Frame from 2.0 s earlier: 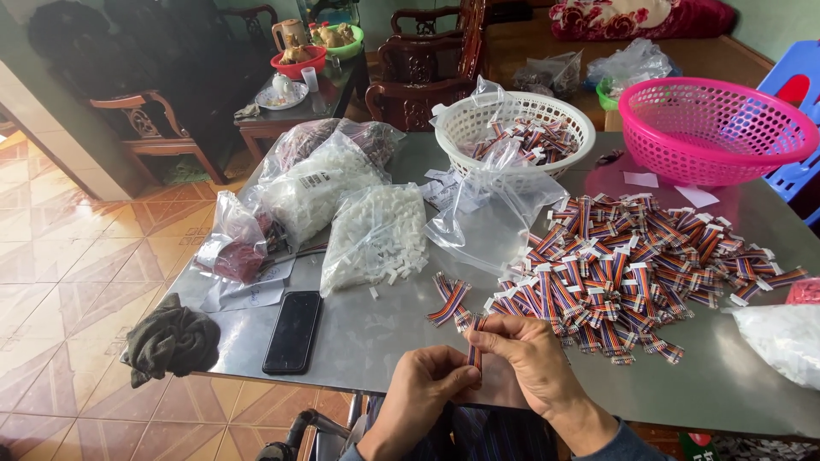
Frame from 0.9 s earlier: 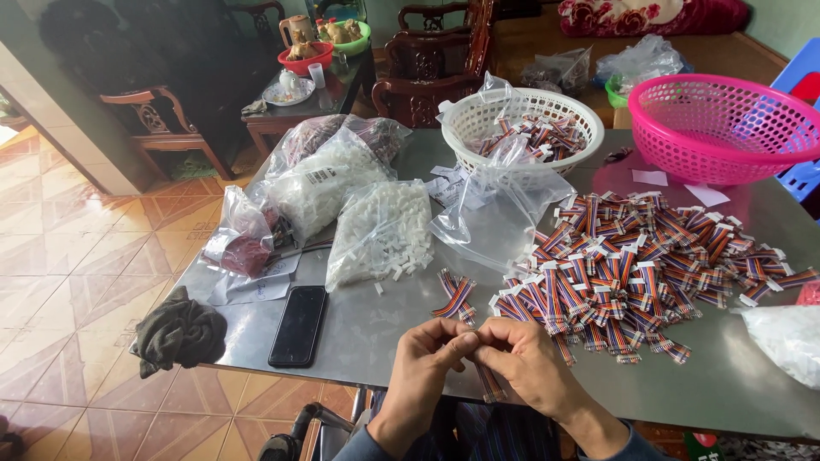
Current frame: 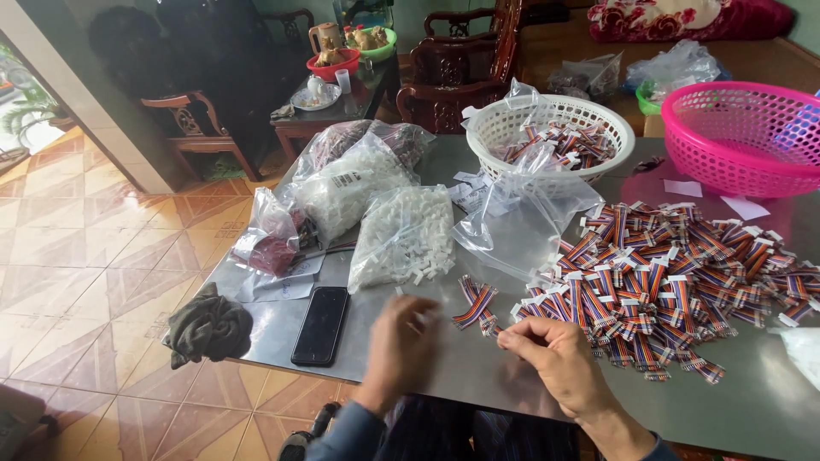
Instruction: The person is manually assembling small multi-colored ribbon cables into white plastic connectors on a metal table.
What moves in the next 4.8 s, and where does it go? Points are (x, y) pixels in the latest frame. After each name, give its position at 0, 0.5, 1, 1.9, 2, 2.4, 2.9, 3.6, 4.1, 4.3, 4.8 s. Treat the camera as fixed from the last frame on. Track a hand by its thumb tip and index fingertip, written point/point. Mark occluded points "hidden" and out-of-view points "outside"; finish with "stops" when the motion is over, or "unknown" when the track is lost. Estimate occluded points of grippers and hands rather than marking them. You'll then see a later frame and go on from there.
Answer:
small white plastic connector: (398, 291) (437, 309) (484, 330) (488, 335) (488, 337) (491, 342) (490, 337) (491, 337) (492, 340) (491, 337) (486, 334)
left hand: (437, 320)/(440, 311) (411, 310)/(405, 312) (479, 328)/(487, 321) (483, 330)/(495, 323) (485, 332)/(494, 324) (486, 334)/(494, 331) (486, 337)/(494, 329) (490, 337)/(496, 328) (489, 339)/(495, 330) (486, 337)/(495, 329) (478, 335)/(490, 328)

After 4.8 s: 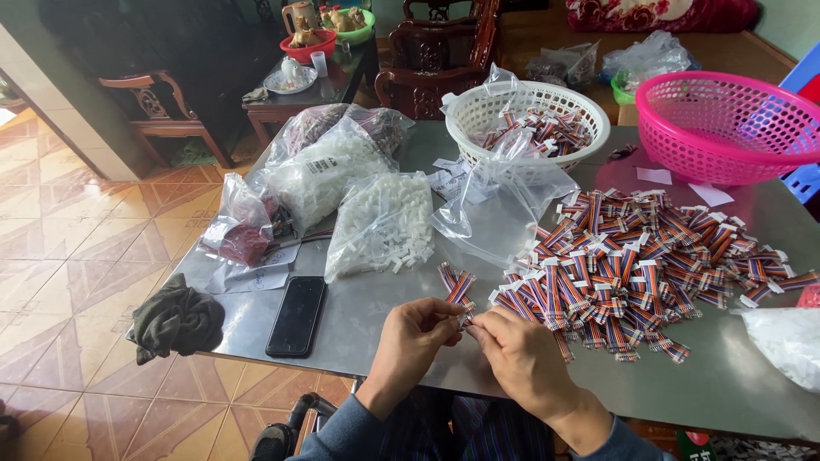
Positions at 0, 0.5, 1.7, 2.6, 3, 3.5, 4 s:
multi-colored ribbon cable: (459, 291) (459, 291) (459, 291) (482, 328) (488, 305) (488, 318) (483, 346)
left hand: (455, 322)/(467, 314) (463, 321)/(463, 336) (464, 319)/(457, 339) (468, 338)/(471, 337) (490, 337)/(481, 333) (482, 338)/(483, 360) (477, 338)/(475, 343)
right hand: (471, 330)/(472, 330) (465, 333)/(464, 346) (466, 336)/(469, 350) (487, 326)/(479, 317) (483, 318)/(485, 322) (475, 327)/(474, 328) (470, 332)/(473, 343)

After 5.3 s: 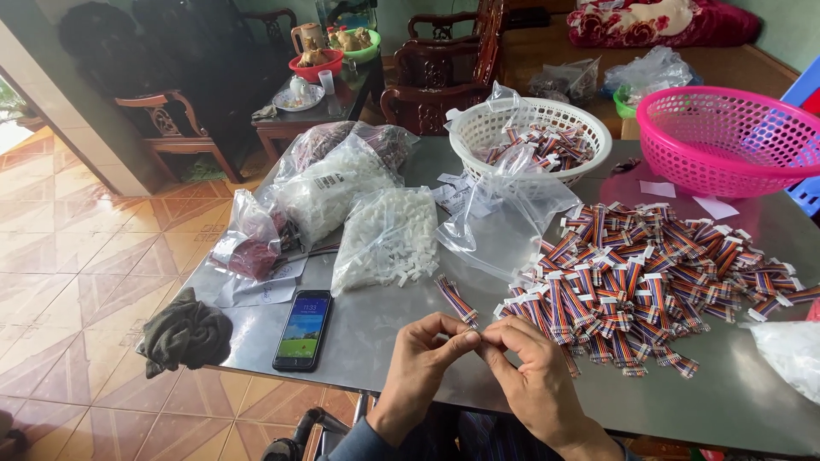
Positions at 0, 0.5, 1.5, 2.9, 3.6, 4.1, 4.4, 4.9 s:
small white plastic connector: hidden hidden (443, 317) (474, 339) stops
left hand: (479, 335)/(472, 341) (471, 331)/(465, 348) (445, 322)/(446, 316) (469, 340)/(477, 329) stops
right hand: (475, 344)/(476, 350) (467, 344)/(463, 352) (487, 337)/(487, 351) (484, 347)/(484, 361) stops

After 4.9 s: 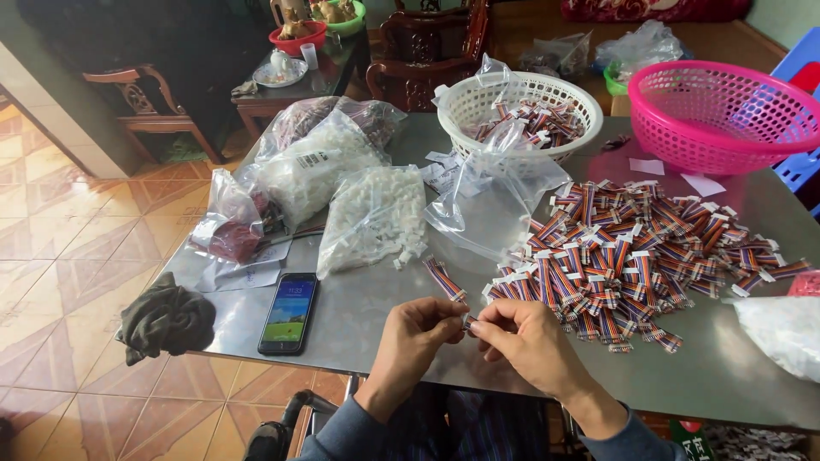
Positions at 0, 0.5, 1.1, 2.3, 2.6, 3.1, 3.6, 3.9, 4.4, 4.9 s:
multi-colored ribbon cable: (474, 324) (473, 324) (472, 322) (469, 321) (467, 327) (475, 339) (468, 331) (467, 331) (484, 351) (486, 346)
left hand: (459, 322)/(469, 313) (458, 320)/(468, 310) (460, 316)/(465, 312) (454, 310)/(463, 311) (460, 309)/(461, 326) (451, 303)/(446, 328) (455, 305)/(448, 331) (454, 305)/(451, 328) (458, 303)/(449, 326) (464, 317)/(470, 308)
right hand: (472, 324)/(473, 340) (472, 332)/(479, 344) (468, 330)/(469, 341) (466, 326)/(467, 341) (462, 324)/(456, 335) (461, 320)/(460, 340) (453, 329)/(454, 335) (453, 329)/(455, 334) (461, 325)/(454, 338) (469, 327)/(483, 337)

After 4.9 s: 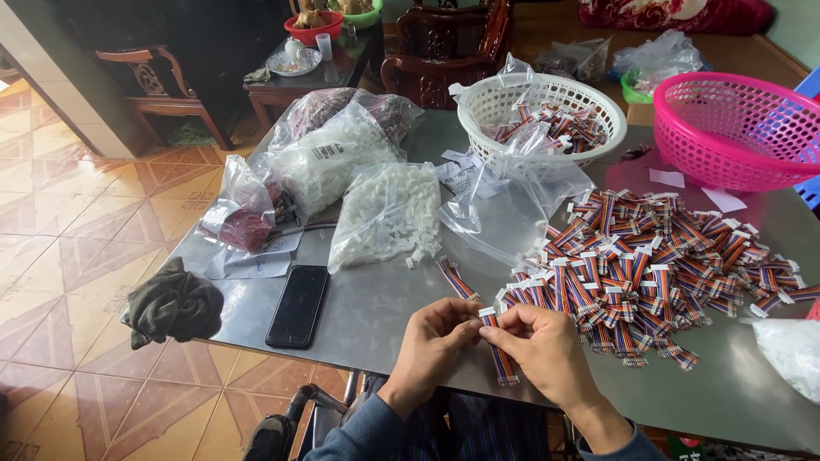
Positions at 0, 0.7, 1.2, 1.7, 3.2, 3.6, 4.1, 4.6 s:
multi-colored ribbon cable: (457, 280) (457, 280) (457, 280) (457, 280) (486, 312) (486, 321) (486, 353) (498, 369)
left hand: (479, 321)/(486, 312) (474, 324)/(483, 316) (478, 317)/(476, 332) (475, 311)/(473, 329) (491, 328)/(476, 310) (491, 345)/(473, 311) (486, 325)/(479, 319) (498, 336)/(484, 337)
right hand: (483, 331)/(497, 342) (484, 328)/(482, 336) (486, 326)/(488, 339) (483, 331)/(483, 342) (478, 325)/(474, 332) (475, 328)/(475, 334) (475, 334)/(477, 344) (478, 345)/(488, 360)

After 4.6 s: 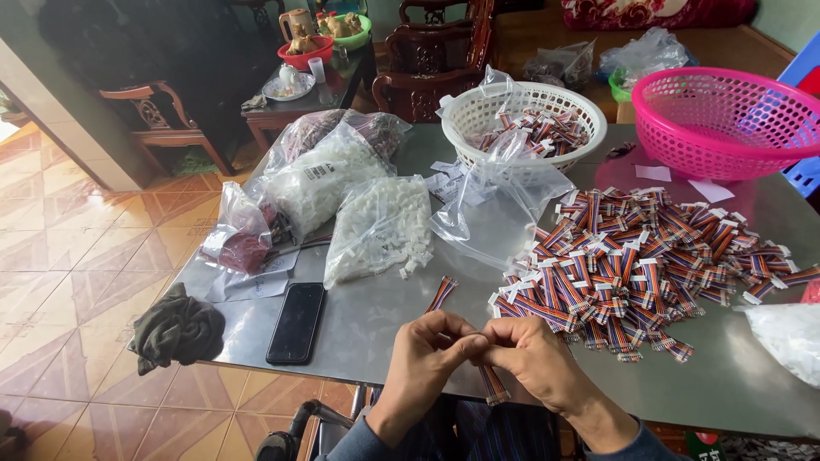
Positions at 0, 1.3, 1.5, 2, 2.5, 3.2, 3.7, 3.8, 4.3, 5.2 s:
multi-colored ribbon cable: (489, 373) (485, 322) (485, 322) (481, 324) (480, 328) (485, 334) (480, 330) stops
small white plastic connector: hidden hidden (459, 319) (461, 315) (467, 319) (475, 331) (470, 327) stops
left hand: (486, 340)/(473, 342) (425, 293)/(429, 295) (466, 330)/(461, 313) (459, 314)/(466, 317) (464, 318)/(472, 313) (469, 334)/(476, 323) (466, 326)/(471, 321) (468, 327)/(473, 318) (469, 325)/(475, 318) (461, 324)/(471, 318)
right hand: (469, 351)/(480, 364) (481, 321)/(483, 337) (482, 322)/(480, 333) (486, 329)/(482, 336) (481, 331)/(480, 341) (483, 332)/(479, 344) (479, 335)/(485, 351) (481, 329)/(479, 341) (479, 330)/(481, 347) (473, 335)/(474, 344)

